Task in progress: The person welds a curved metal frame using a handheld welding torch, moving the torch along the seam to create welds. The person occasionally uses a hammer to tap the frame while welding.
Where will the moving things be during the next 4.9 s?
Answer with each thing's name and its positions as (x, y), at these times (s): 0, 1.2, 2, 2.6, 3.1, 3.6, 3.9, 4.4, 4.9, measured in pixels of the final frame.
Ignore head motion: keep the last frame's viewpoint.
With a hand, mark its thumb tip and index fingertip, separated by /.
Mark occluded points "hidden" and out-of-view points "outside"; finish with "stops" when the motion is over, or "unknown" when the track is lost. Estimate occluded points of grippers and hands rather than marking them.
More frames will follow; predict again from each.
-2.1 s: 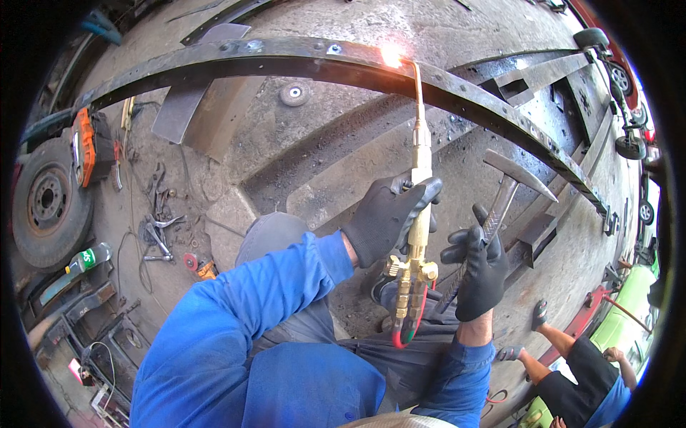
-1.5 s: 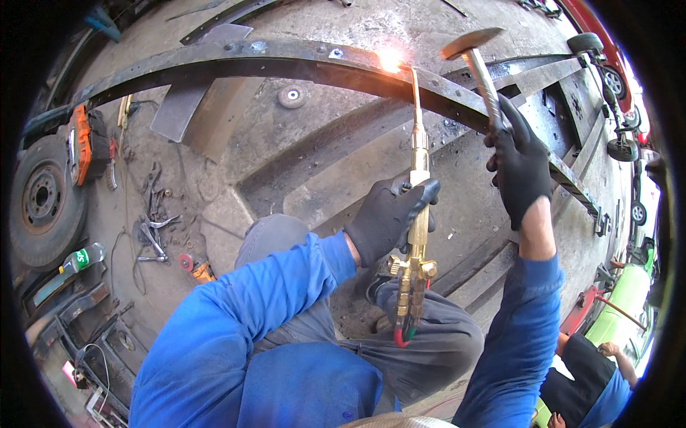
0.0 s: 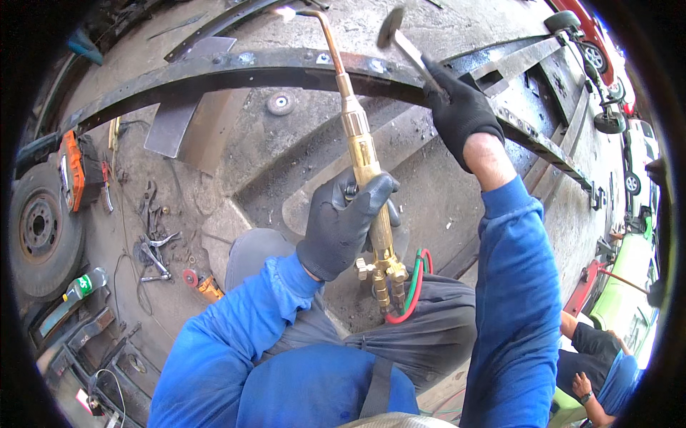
brass welding torch: (367, 169) (390, 193) (395, 194) (396, 194) (426, 182) (406, 178) (383, 168) (371, 154) (392, 166)
metal-handled hammer: (420, 64) (477, 101) (481, 108) (474, 101) (433, 68) (434, 88) (451, 102) (448, 95) (457, 111)
left hand: (386, 175)/(395, 187) (393, 166)/(408, 196) (397, 165)/(415, 199) (398, 168)/(413, 201) (430, 220)/(436, 233) (418, 202)/(424, 221) (396, 180)/(404, 199) (388, 167)/(396, 180) (402, 170)/(416, 182)
right hand: (432, 90)/(430, 63) (470, 141)/(487, 115) (477, 154)/(496, 127) (471, 149)/(486, 120) (433, 111)/(439, 85) (434, 116)/(441, 92) (453, 131)/(463, 111) (453, 116)/(465, 92) (414, 260)/(421, 215)

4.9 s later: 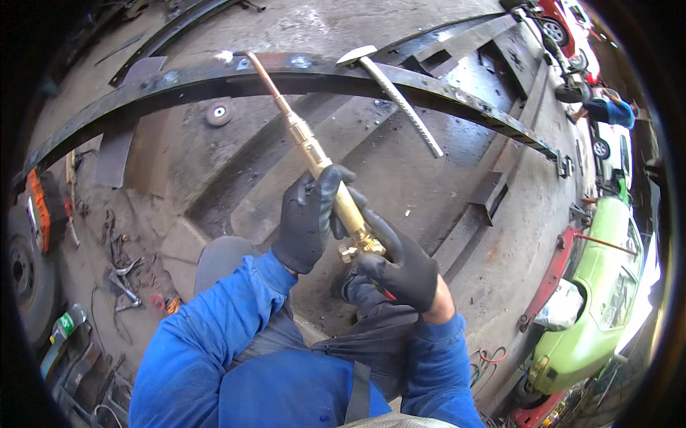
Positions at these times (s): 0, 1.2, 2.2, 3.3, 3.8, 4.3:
brass welding torch: (322, 166) (310, 165) (306, 166) (305, 167) (306, 166) (309, 151)
left hand: (329, 168)/(351, 178) (315, 160)/(337, 175) (305, 160)/(334, 172) (306, 161)/(335, 174) (309, 160)/(335, 174) (294, 160)/(323, 171)
right hand: (357, 262)/(363, 212) (369, 255)/(357, 207) (348, 262)/(340, 231) stops

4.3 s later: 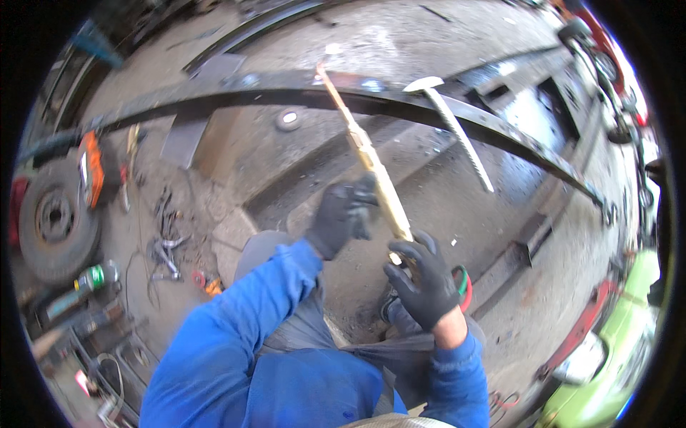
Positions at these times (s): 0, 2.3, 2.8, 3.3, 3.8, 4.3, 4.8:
brass welding torch: (373, 168) (585, 311) (554, 331) (496, 187) (422, 165) (403, 189) (374, 185)
right hand: (389, 271)/(393, 245) (525, 401)/(541, 384) (492, 421)/(514, 405) (482, 319)/(499, 295) (424, 268)/(433, 243) (418, 281)/(423, 259) (407, 274)/(408, 253)

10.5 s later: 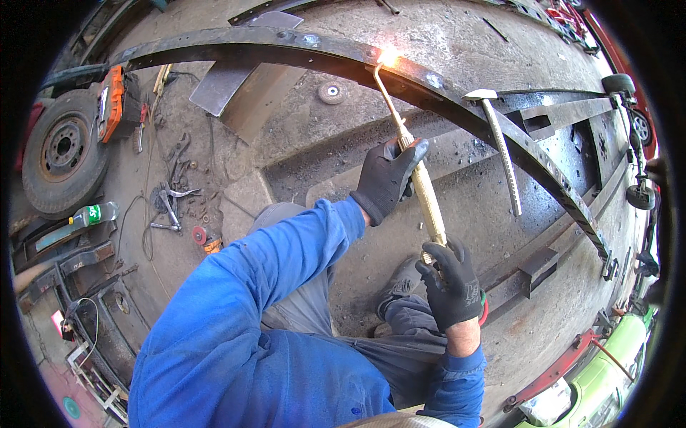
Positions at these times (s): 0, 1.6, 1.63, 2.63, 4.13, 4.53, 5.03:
brass welding torch: (417, 172) (416, 169) (416, 170) (417, 169) (455, 174) (456, 169) (450, 171)
left hand: (423, 144)/(420, 161) (421, 141)/(419, 161) (421, 141)/(419, 160) (421, 139)/(419, 157) (445, 276)/(421, 257) (453, 270)/(426, 272) (443, 265)/(417, 268)
right hand: (422, 268)/(427, 246) (421, 269)/(428, 246) (421, 269)/(428, 246) (419, 269)/(426, 245) (463, 279)/(469, 252) (465, 280)/(470, 254) (461, 277)/(465, 251)

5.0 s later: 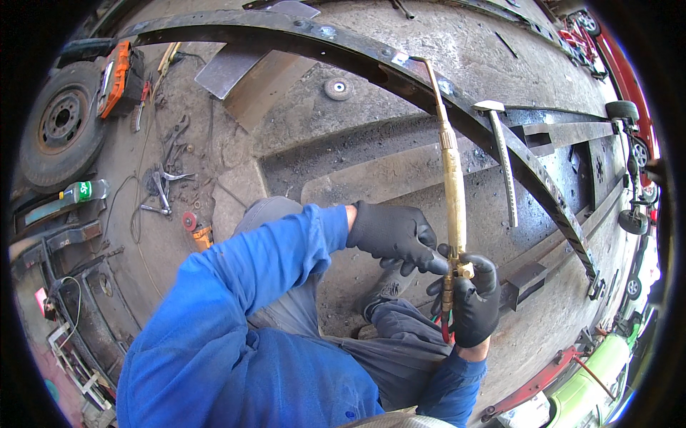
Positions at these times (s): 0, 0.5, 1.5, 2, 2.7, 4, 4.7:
brass welding torch: (453, 177) (450, 174) (423, 180) (421, 177) stops
left hand: (439, 270)/(412, 271) (436, 270)/(412, 272) (433, 158)/(419, 175) (430, 155)/(418, 171) (430, 153)/(417, 168) stops
right hand: (455, 283)/(461, 258) (453, 277)/(458, 255) (413, 278)/(425, 254) (411, 277)/(423, 252) stops

